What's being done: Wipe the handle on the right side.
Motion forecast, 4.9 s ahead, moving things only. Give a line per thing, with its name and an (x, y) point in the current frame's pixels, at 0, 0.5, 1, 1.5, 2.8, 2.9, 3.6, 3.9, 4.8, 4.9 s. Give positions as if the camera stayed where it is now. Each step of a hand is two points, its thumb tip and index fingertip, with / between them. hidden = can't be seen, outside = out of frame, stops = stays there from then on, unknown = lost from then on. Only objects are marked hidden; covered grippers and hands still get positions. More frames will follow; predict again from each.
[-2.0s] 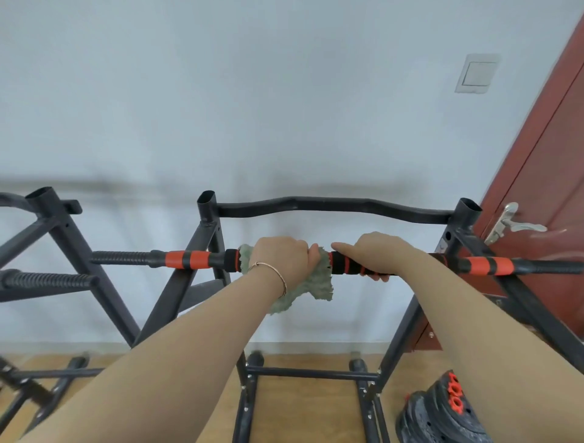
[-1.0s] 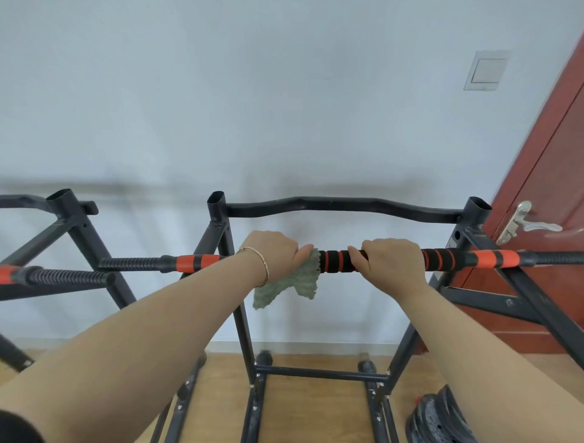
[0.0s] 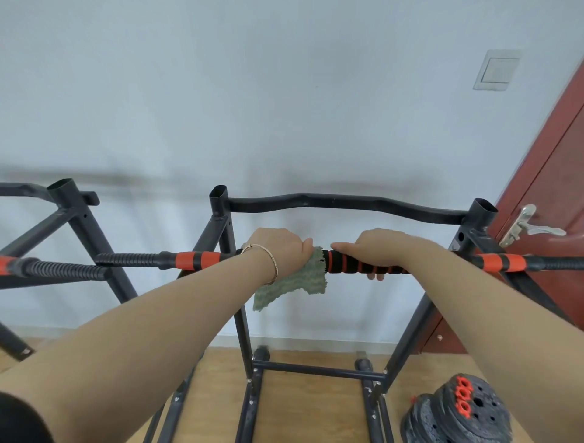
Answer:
green cleaning cloth: (297, 279) (297, 279) (290, 265) (286, 246) (279, 277) (279, 278) (275, 278) (272, 274) (265, 276) (265, 276)
left hand: (303, 235)/(285, 254) (306, 237)/(285, 257) (297, 211)/(290, 226) (272, 218)/(255, 206) (294, 243)/(270, 257) (290, 239)/(266, 258) (285, 241)/(266, 255) (270, 244)/(272, 236) (254, 253)/(269, 232) (253, 255)/(270, 228)
right hand: (334, 243)/(364, 268) (343, 252)/(373, 266) (308, 266)/(328, 253) (323, 214)/(325, 216) (330, 244)/(345, 263) (324, 246)/(342, 262) (313, 257)/(344, 263) (312, 258)/(339, 257) (302, 254)/(329, 253) (295, 243)/(325, 261)

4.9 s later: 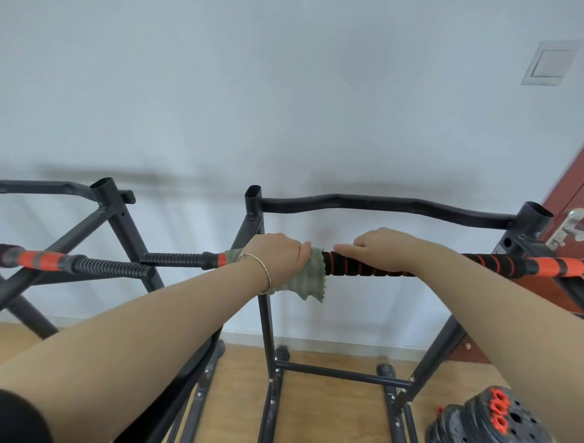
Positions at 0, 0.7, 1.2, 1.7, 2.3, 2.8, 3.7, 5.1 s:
green cleaning cloth: (303, 279) (287, 278) (287, 275) (292, 249) (363, 240) (377, 258) (367, 282) (376, 282)
left hand: (291, 256)/(308, 230) (295, 237)/(276, 259) (291, 234)/(272, 258) (314, 202)/(307, 210) (353, 201)/(336, 195) (375, 209)/(364, 196) (406, 252)/(372, 266) (384, 242)/(367, 266)
right hand: (336, 246)/(365, 265) (336, 256)/(365, 263) (337, 253)/(366, 267) (309, 264)/(321, 249) (413, 201)/(408, 207) (418, 215)/(419, 224) (431, 238)/(443, 259) (404, 237)/(424, 267)

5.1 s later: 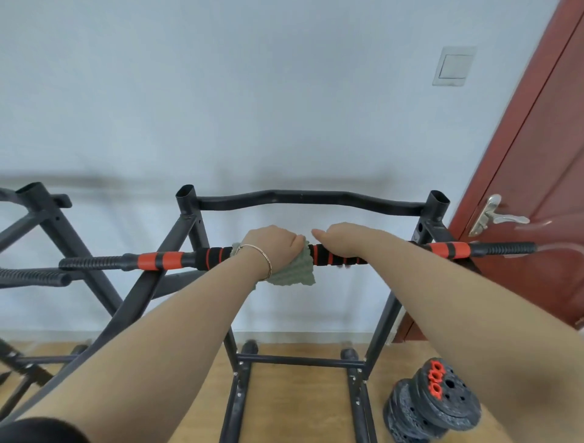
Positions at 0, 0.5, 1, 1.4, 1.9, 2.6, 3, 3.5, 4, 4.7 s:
green cleaning cloth: (292, 269) (304, 247) (297, 270) (307, 261) (307, 265) (240, 233) (255, 255) (263, 242) (265, 218) (274, 236)
left hand: (299, 232)/(285, 255) (298, 217)/(293, 219) (324, 248)/(308, 242) (303, 236)/(297, 240) (298, 245)/(296, 239) (222, 187)/(221, 198) (251, 257)/(246, 241) (262, 208)/(262, 215) (243, 191)/(248, 205) (251, 205)/(250, 183)
right hand: (318, 227)/(338, 253) (350, 224)/(355, 234) (363, 245)/(358, 236) (357, 238)/(362, 241) (342, 235)/(348, 243) (310, 226)/(323, 238) (321, 239)/(317, 239) (300, 232)/(305, 237) (305, 193)/(298, 194) (321, 200)/(314, 206)

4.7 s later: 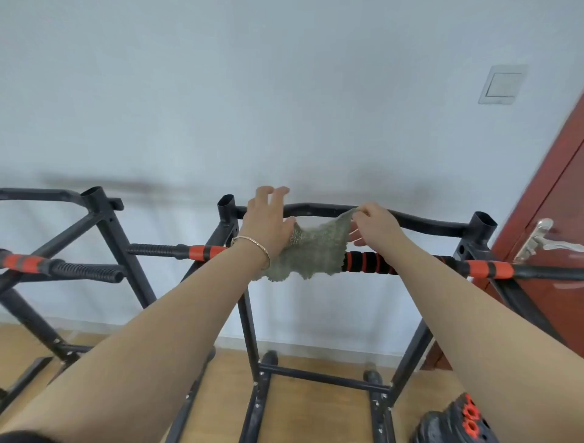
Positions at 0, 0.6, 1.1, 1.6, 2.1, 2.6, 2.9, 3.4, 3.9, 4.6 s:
green cleaning cloth: (310, 249) (312, 277) (324, 271) (281, 270) (280, 272) (313, 276) (302, 277) (288, 253) (315, 237) (328, 291)
black and red barbell bar: (343, 261) (343, 265) (342, 268) (345, 271) (346, 271) (347, 272) (346, 273) (337, 272) stops
left hand: (290, 218)/(290, 196) (324, 246)/(310, 258) (305, 258)/(307, 262) (280, 255)/(267, 255) (279, 249)/(269, 261) (323, 252)/(309, 265) (317, 249)/(305, 269) (313, 193)/(301, 201) (287, 196)/(277, 191) (341, 265)/(322, 269)
right hand: (360, 216)/(351, 222) (372, 266)/(373, 267) (354, 250)/(372, 276) (370, 265)/(373, 265) (330, 238)/(334, 255) (359, 256)/(359, 270) (365, 272)/(357, 269) (315, 235)/(312, 236) (355, 199)/(346, 204) (358, 254)/(366, 272)

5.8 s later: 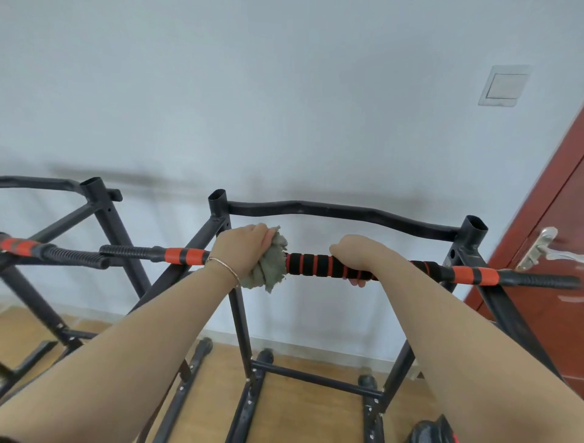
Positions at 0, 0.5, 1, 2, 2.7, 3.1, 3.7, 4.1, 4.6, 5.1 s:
green cleaning cloth: (267, 263) (278, 277) (273, 252) (213, 256) (224, 261) (223, 261) (213, 258) (199, 250) (195, 255) (193, 255)
black and red barbell bar: (323, 266) (322, 263) (317, 261) (315, 254) (323, 254) (324, 254) (320, 255) (322, 257) (320, 256) (327, 251)
left hand: (263, 254)/(267, 232) (276, 269)/(284, 254) (273, 208)/(273, 220) (224, 238)/(231, 225) (235, 244)/(216, 242) (232, 247)/(220, 244) (223, 233)/(212, 241) (189, 234)/(189, 234) (192, 237)/(180, 233) (181, 247)/(192, 237)
right hand: (339, 251)/(344, 270) (333, 258)/(331, 254) (288, 246)/(302, 247) (266, 223)/(269, 233) (279, 232)/(283, 244) (271, 238)/(274, 240) (263, 232)/(266, 250) (266, 240)/(271, 252) (244, 244)/(241, 242) (230, 232)/(237, 246)

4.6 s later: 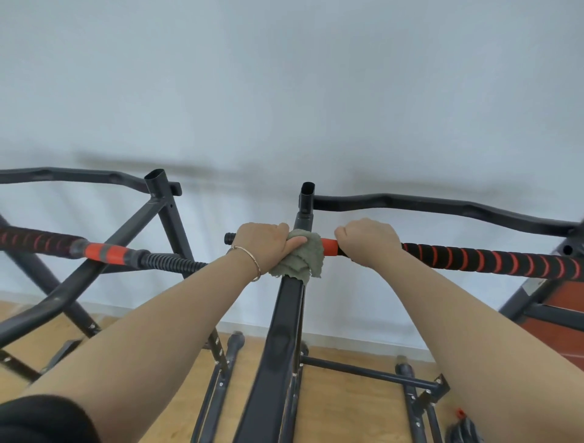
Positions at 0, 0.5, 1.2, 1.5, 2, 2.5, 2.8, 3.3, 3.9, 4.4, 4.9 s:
green cleaning cloth: (301, 258) (296, 258) (271, 251) (262, 251) (260, 241) (325, 229) (371, 230) (390, 244) (384, 270) (402, 259) (382, 257)
black and red barbell bar: (452, 258) (459, 252) (453, 247) (454, 245) (459, 249) (470, 254) (470, 254) (470, 254) (464, 252) (472, 258) (470, 259)
left hand: (300, 238)/(279, 233) (282, 249)/(292, 237) (274, 214)/(256, 241) (264, 221)/(249, 242) (270, 189)/(262, 210) (336, 196)/(339, 192) (361, 214)/(376, 207) (350, 198)/(344, 194) (315, 237)/(323, 231) (322, 244)/(324, 239) (323, 241)/(326, 242)
right hand: (355, 244)/(355, 243) (339, 231)/(347, 247) (334, 234)/(345, 254) (334, 232)/(345, 251) (333, 231)/(340, 237) (353, 202)/(349, 208) (395, 192)/(383, 192) (432, 208)/(430, 199) (351, 228)/(358, 246) (362, 252)/(371, 252) (384, 214)/(375, 224)

